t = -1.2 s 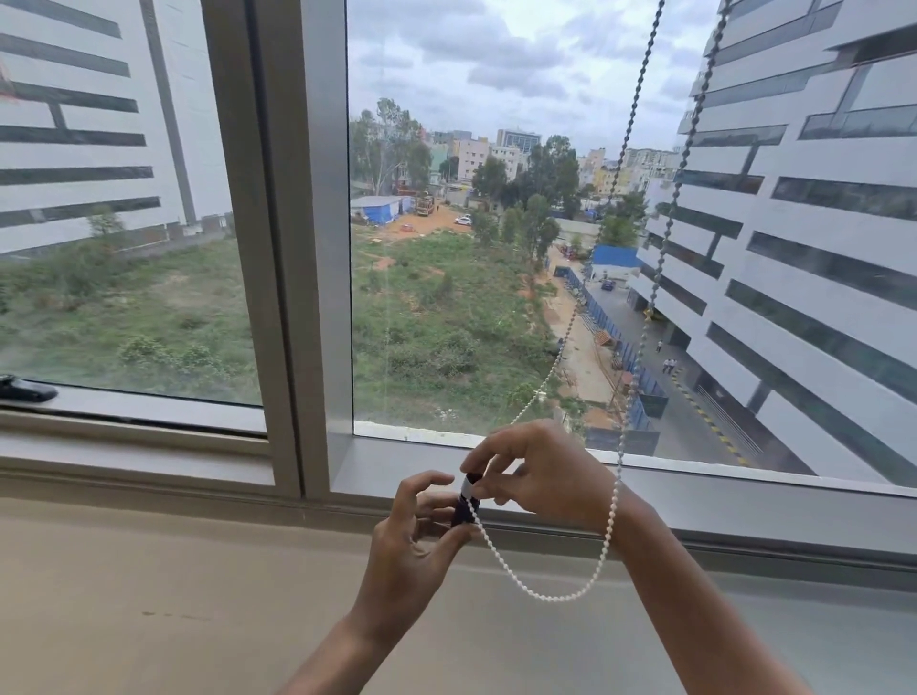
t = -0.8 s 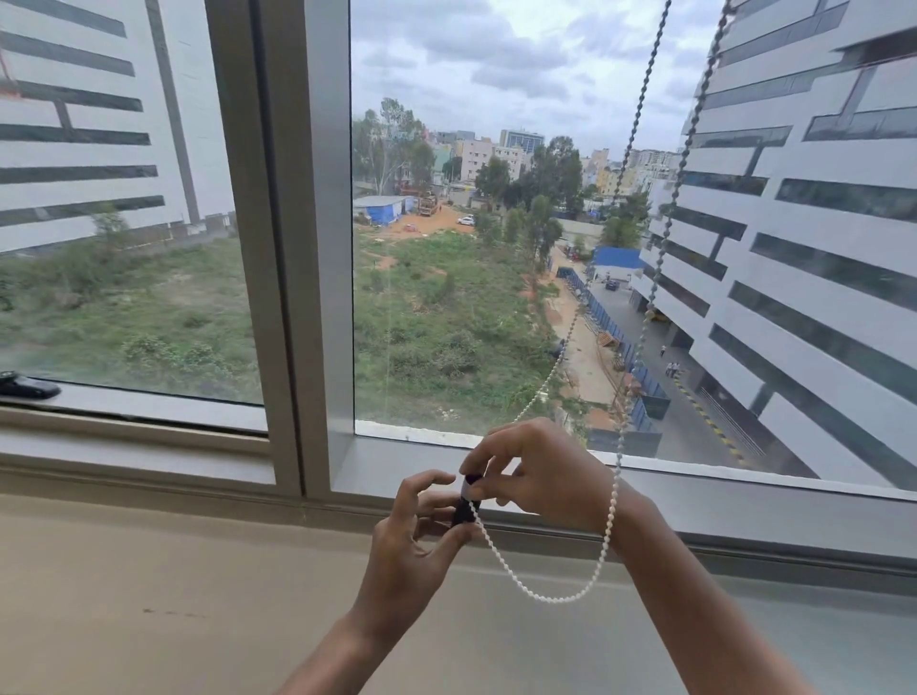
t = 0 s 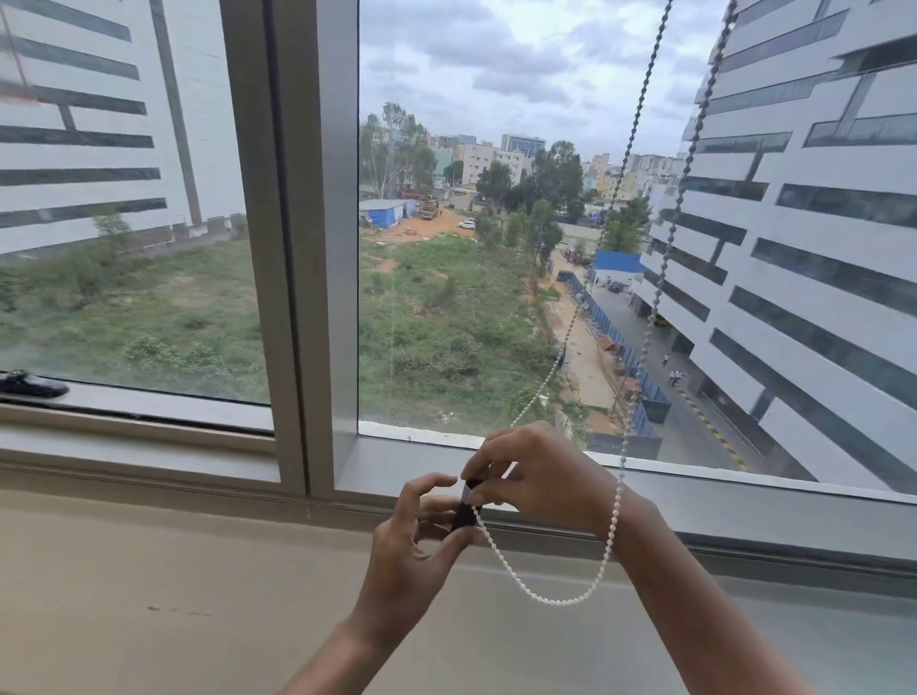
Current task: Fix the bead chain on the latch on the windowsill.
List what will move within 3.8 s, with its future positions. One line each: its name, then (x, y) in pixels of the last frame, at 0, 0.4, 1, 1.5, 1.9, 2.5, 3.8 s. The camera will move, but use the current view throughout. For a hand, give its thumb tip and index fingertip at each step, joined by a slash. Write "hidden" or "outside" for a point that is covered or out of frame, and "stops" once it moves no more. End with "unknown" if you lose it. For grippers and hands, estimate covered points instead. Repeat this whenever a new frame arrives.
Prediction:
white bead chain loop: (556, 602) (554, 599) (552, 586) (533, 597) (515, 592) (501, 557) (503, 520)
small black chain latch: (467, 507) (463, 504) (461, 498) (459, 501) (456, 508) (472, 545) (496, 537)
left hand: (480, 529)/(449, 477) (474, 525)/(447, 472) (470, 512)/(470, 484) (464, 515)/(473, 487) (464, 523)/(469, 497) (482, 564)/(481, 535) (493, 558)/(491, 520)
right hand: (475, 492)/(473, 474) (472, 488)/(466, 473) (472, 478)/(457, 468) (474, 484)/(461, 482) (468, 494)/(461, 482) (489, 558)/(478, 537) (504, 545)/(496, 527)

